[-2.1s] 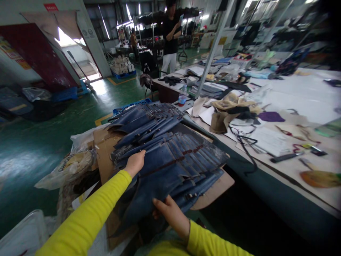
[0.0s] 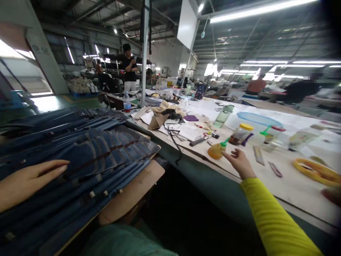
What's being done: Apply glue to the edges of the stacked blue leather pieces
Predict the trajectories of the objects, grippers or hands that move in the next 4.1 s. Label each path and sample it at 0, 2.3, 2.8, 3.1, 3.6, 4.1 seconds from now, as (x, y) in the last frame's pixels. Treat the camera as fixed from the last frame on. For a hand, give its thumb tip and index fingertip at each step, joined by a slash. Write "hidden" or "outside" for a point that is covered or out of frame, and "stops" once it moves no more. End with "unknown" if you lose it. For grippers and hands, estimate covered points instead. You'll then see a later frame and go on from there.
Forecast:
amber glue bottle with green nozzle: (216, 151) (187, 107) (164, 164) (142, 207) outside outside
brown sheet: (157, 122) (166, 114) (132, 194) outside outside outside
right hand: (223, 152)/(232, 149) (191, 106)/(186, 102) (166, 162)/(143, 162) unknown

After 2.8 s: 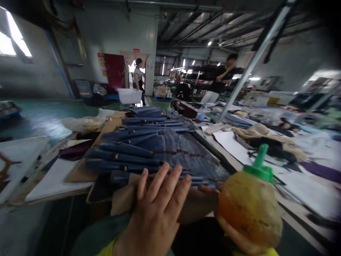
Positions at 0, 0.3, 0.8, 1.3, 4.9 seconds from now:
amber glue bottle with green nozzle: (250, 206) (202, 227) outside (130, 252) hidden
brown sheet: (186, 204) (130, 246) (98, 242) (102, 246) hidden
left hand: (177, 203)/(190, 181) (113, 206)/(115, 219) (88, 209)/(94, 218) (92, 210)/(98, 205) unknown

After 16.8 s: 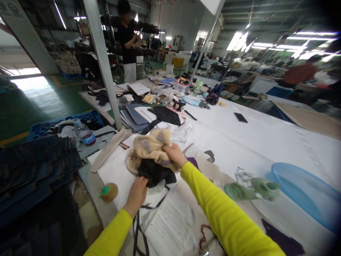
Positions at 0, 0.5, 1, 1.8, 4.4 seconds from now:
beige patterned towel: (152, 148) (183, 145) (208, 143) (207, 146) (207, 146)
black cloth: (156, 173) (171, 155) (181, 144) stops
black leather rectangle: hidden (157, 170) (165, 171) (160, 181) (144, 165)
purple and beige fabric scraps: (193, 163) (193, 163) (193, 163) (193, 163) (146, 236)
left hand: (144, 185)/(150, 182) (144, 183)/(147, 174) (148, 165)/(146, 161) (138, 182)/(137, 178) (144, 243)/(141, 230)

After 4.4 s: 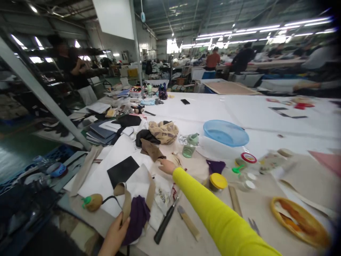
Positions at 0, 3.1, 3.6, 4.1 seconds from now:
purple and beige fabric scraps: (136, 217) (140, 188) stops
bundle of fabric swatches: hidden (104, 122) (100, 145) (94, 152)
left hand: (130, 217)/(129, 213) (96, 117)/(96, 118) (86, 125)/(87, 129) (69, 133)/(79, 136)

